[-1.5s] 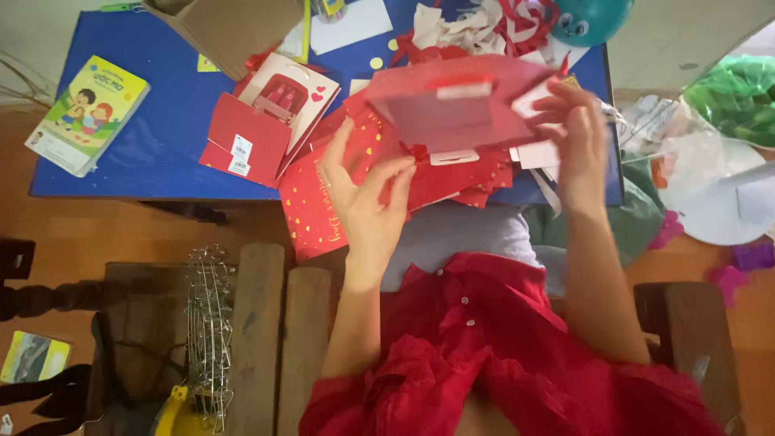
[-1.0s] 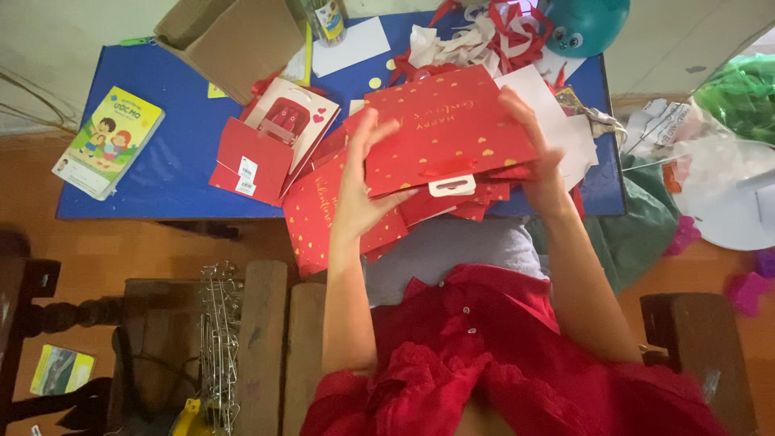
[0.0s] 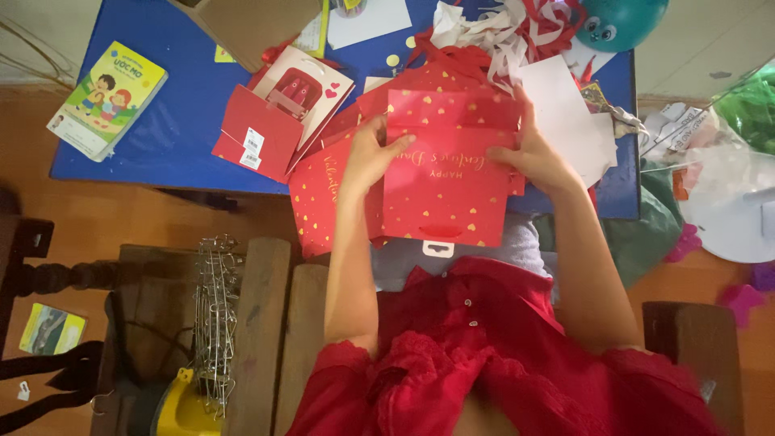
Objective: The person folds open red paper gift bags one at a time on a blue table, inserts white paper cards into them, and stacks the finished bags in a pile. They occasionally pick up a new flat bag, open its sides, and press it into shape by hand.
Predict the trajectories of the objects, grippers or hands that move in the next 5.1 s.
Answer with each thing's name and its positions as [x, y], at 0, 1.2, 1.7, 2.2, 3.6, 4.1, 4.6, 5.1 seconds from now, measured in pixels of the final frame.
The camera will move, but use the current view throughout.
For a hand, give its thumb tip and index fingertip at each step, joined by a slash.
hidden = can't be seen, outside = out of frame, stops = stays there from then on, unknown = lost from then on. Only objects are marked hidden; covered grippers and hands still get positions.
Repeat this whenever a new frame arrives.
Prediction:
red Valentine's gift bag: [448, 167] [409, 164] [257, 118] [278, 125] stops
red Valentine's gift bag: [321, 194] [321, 194] [321, 194] [360, 183] [424, 132] [460, 145] [465, 144] [474, 141]
left hand: [410, 135]/[400, 116] [352, 164]/[352, 156] [285, 134]/[293, 118] [299, 140]/[316, 122] [423, 206]/[402, 186] [449, 210]/[447, 179] [471, 212]/[440, 155] [444, 187]/[440, 118]
right hand: [492, 154]/[515, 89] [499, 125]/[497, 103] [477, 142]/[472, 126] [466, 152]/[460, 139] [452, 200]/[441, 156] [478, 194]/[460, 184] [481, 208]/[465, 192] [476, 216]/[468, 205]

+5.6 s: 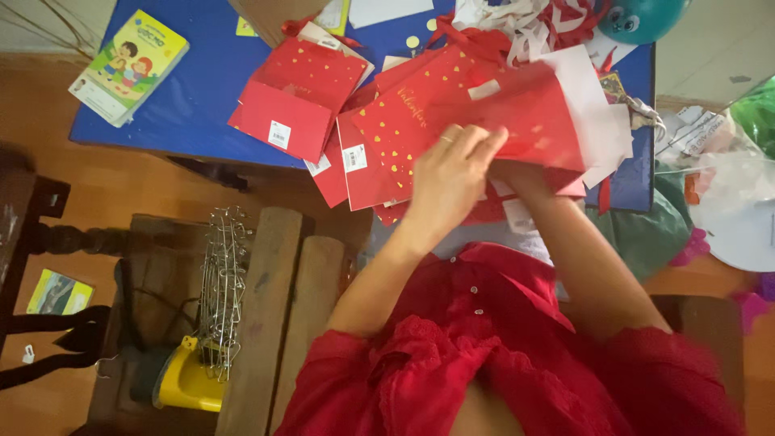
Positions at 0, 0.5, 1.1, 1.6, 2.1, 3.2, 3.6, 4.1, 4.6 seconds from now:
red Valentine's gift bag: [521, 124] [480, 112] [488, 62] [485, 82] [497, 105] [497, 88] [499, 125] [535, 121] [515, 121]
white paper card: hidden hidden [579, 112] [579, 133] [587, 113] [509, 139] hidden hidden hidden
left hand: [472, 152]/[491, 125] [425, 52]/[436, 39] [423, 74]/[410, 14] [403, 95]/[394, 32] [414, 114]/[409, 58] [423, 132]/[410, 59] [423, 152]/[437, 76] [443, 141]/[449, 67] [420, 140]/[424, 69]
right hand: [478, 157]/[474, 139] [549, 142]/[538, 123] [536, 153]/[603, 117] [547, 149]/[620, 132] [555, 141]/[617, 138] [580, 120]/[578, 107] [579, 112]/[570, 109] [490, 79]/[485, 76] [454, 121]/[449, 116]

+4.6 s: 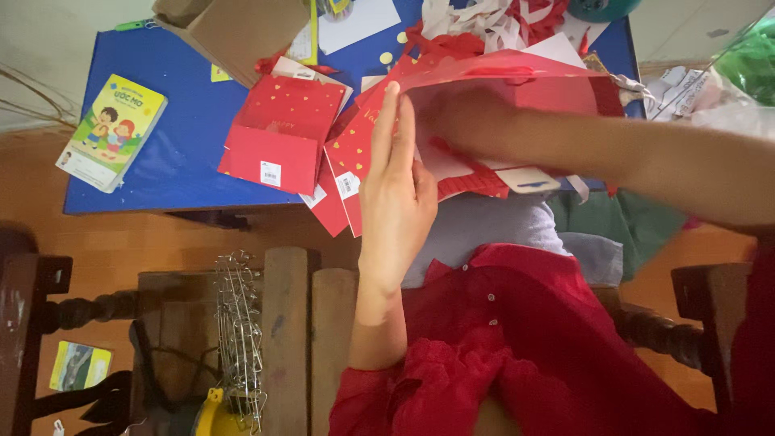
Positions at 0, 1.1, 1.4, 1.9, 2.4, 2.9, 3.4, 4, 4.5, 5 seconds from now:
red Valentine's gift bag: [503, 121] [497, 115] [455, 154] [461, 160] [462, 174] [462, 175] [463, 198] [308, 129] [288, 118] [288, 118]
red Valentine's gift bag: [363, 127] [363, 127] [363, 127] [363, 127] [363, 127] [363, 127] [363, 127] [363, 127] [363, 127] [434, 129]
left hand: [413, 163]/[405, 95] [402, 152]/[344, 88] [363, 149]/[350, 122] [391, 141]/[372, 112] [388, 154]/[397, 135] [403, 168]/[378, 142] [419, 196]/[404, 169] [299, 180]/[284, 171] [301, 161]/[320, 146] [353, 147]/[356, 141]
right hand: [441, 130]/[436, 125] [662, 106]/[627, 62] [558, 112]/[541, 86] [507, 118]/[514, 72] [511, 130]/[500, 108] [509, 140]/[497, 127] [492, 155]/[492, 118] [497, 137]/[490, 125] [483, 149]/[479, 134] [481, 147]/[491, 114]

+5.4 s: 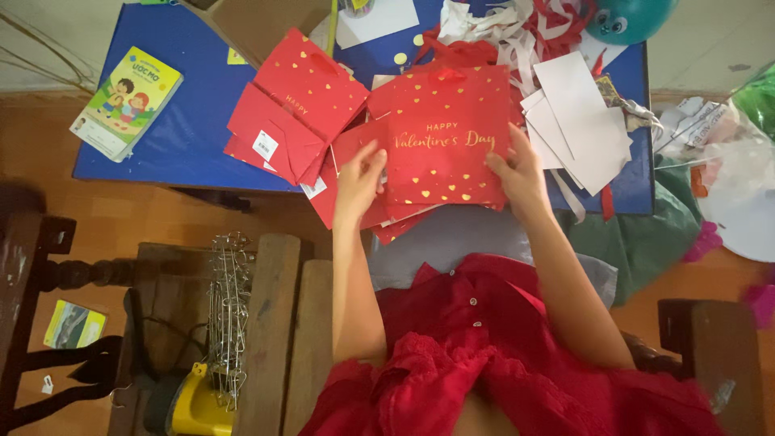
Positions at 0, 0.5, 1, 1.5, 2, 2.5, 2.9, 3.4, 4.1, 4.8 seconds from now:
red Valentine's gift bag: [447, 136] [465, 120] [451, 133] [431, 134] [428, 137] [449, 148] [468, 155] [478, 141] [465, 122] [438, 138]
white paper card: hidden hidden hidden hidden hidden hidden hidden hidden [573, 98] [551, 121]
left hand: [382, 153]/[379, 143] [348, 137]/[376, 124] [377, 159]/[392, 163] [455, 222]/[433, 172] [440, 186]/[433, 173] [411, 147]/[409, 131] [427, 160]/[430, 139] [406, 112]/[405, 91] [395, 129]/[387, 89] [361, 154]/[370, 106]
right hand: [487, 158]/[495, 124] [517, 124]/[521, 98] [518, 135]/[518, 105] [506, 164]/[501, 144] [491, 176]/[488, 165] [438, 188]/[435, 176] [432, 178]/[434, 165] [504, 161]/[497, 159] [558, 153]/[612, 116] [522, 164]/[551, 129]

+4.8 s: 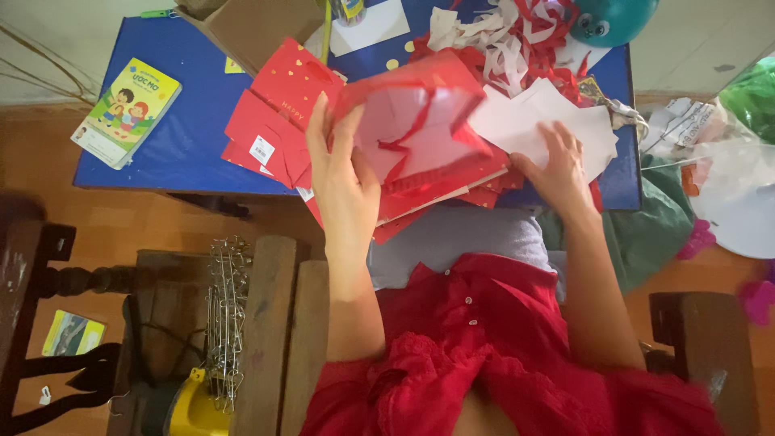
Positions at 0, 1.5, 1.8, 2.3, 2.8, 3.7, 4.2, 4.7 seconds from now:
red Valentine's gift bag: [418, 127] [419, 120] [442, 152] [488, 211] [489, 214] [497, 173] [501, 180] [490, 127]
white paper card: [539, 121] [543, 120] [545, 121] [575, 74] [478, 223] hidden hidden hidden
left hand: [352, 152]/[360, 105] [360, 154]/[350, 112] [356, 168]/[360, 126] [398, 200]/[414, 154] [422, 226]/[443, 169] [434, 184]/[436, 122] [415, 195]/[418, 130] [404, 179]/[402, 114]
right hand: [513, 163]/[539, 129] [518, 164]/[550, 111] [521, 164]/[551, 115] [636, 101]/[634, 102] [560, 203]/[552, 199] [459, 179]/[450, 163] [471, 190]/[456, 169] [439, 189]/[422, 167]

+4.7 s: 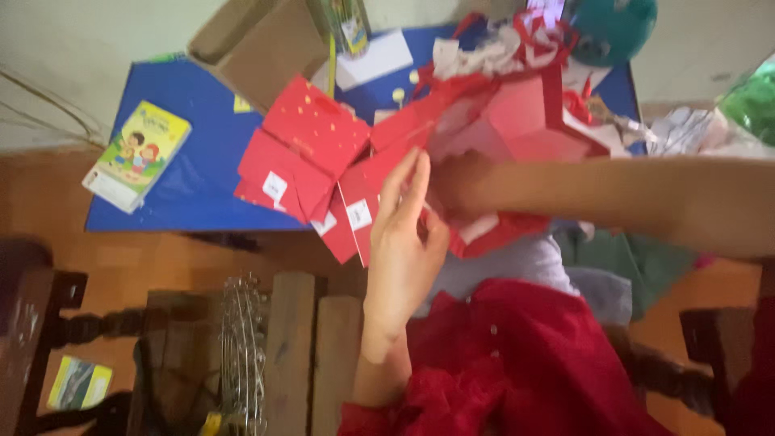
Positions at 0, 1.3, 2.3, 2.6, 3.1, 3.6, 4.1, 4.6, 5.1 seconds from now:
red Valentine's gift bag: [509, 157] [485, 198] [465, 195] [469, 189] [447, 177] [292, 143] stops
red Valentine's gift bag: [441, 167] [441, 167] [441, 167] [441, 167] [441, 167] [441, 167] [441, 167] [441, 167] [455, 134]
left hand: [429, 215]/[425, 153] [372, 196]/[410, 181] [420, 185]/[385, 154] [404, 187]/[413, 181] [405, 212]/[394, 194] [324, 168]/[318, 170] [425, 171]/[422, 152] [500, 204]/[488, 173] [468, 180]/[452, 168]
right hand: [457, 218]/[437, 197] [524, 187]/[517, 158] [499, 179]/[513, 133] [517, 180]/[503, 146] [502, 155]/[498, 134] [454, 164]/[452, 122] [469, 182]/[462, 158] [497, 187]/[507, 155] [481, 205]/[475, 177]

